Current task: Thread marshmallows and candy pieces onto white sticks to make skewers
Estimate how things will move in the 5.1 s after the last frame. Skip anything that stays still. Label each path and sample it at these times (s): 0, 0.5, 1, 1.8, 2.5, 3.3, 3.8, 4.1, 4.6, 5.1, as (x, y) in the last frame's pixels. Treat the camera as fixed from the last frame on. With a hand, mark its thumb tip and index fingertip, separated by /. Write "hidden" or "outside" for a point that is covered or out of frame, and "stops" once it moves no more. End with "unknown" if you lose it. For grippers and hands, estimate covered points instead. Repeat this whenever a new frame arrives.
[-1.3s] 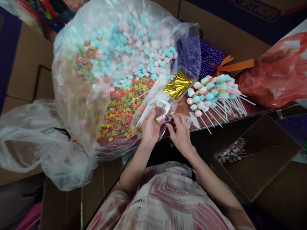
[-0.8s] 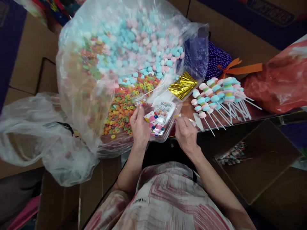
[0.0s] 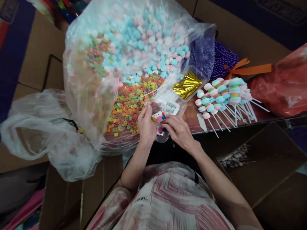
clear candy wrapper with colorful print: (156, 116) (175, 117) (178, 117) (181, 120) (174, 114) (168, 109) (166, 110) stops
pastel marshmallow and candy skewer: (234, 93) (234, 93) (234, 93) (234, 93) (234, 93) (215, 112) (194, 125) (192, 125) (192, 123) (187, 125)
left hand: (152, 103)/(156, 105) (179, 112)/(176, 114) (175, 111)/(169, 115) (175, 109)/(174, 114) (165, 101)/(165, 107) (156, 97)/(159, 105) (152, 98)/(156, 106) (151, 98)/(156, 106) (163, 102)/(162, 108) (160, 102)/(161, 109)
right hand: (163, 124)/(161, 126) (184, 114)/(182, 121) (192, 117)/(193, 130) (195, 118)/(197, 132) (237, 107)/(233, 108) (225, 123)/(220, 122) (208, 134)/(203, 134) (205, 133)/(200, 134) (203, 132)/(200, 132) (198, 134)/(195, 135)

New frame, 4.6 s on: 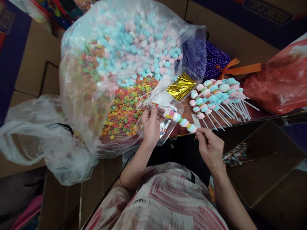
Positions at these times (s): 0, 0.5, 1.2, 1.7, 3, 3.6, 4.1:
clear candy wrapper with colorful print: (160, 111) (158, 111) (161, 111) (162, 112) stops
pastel marshmallow and candy skewer: (185, 123) (180, 125) (190, 113) (175, 109) (184, 126) (175, 123) (167, 117)
left hand: (155, 103)/(156, 110) (153, 104)/(155, 111) (154, 107)/(159, 111) (166, 110)/(171, 114) (152, 102)/(157, 108) (162, 106)/(165, 110) (164, 107)/(167, 110)
right hand: (197, 132)/(194, 133) (191, 134)/(189, 135) (191, 124)/(190, 127) (182, 119)/(182, 124) (195, 135)/(192, 136) (187, 132)/(184, 134) (180, 131)/(177, 133)

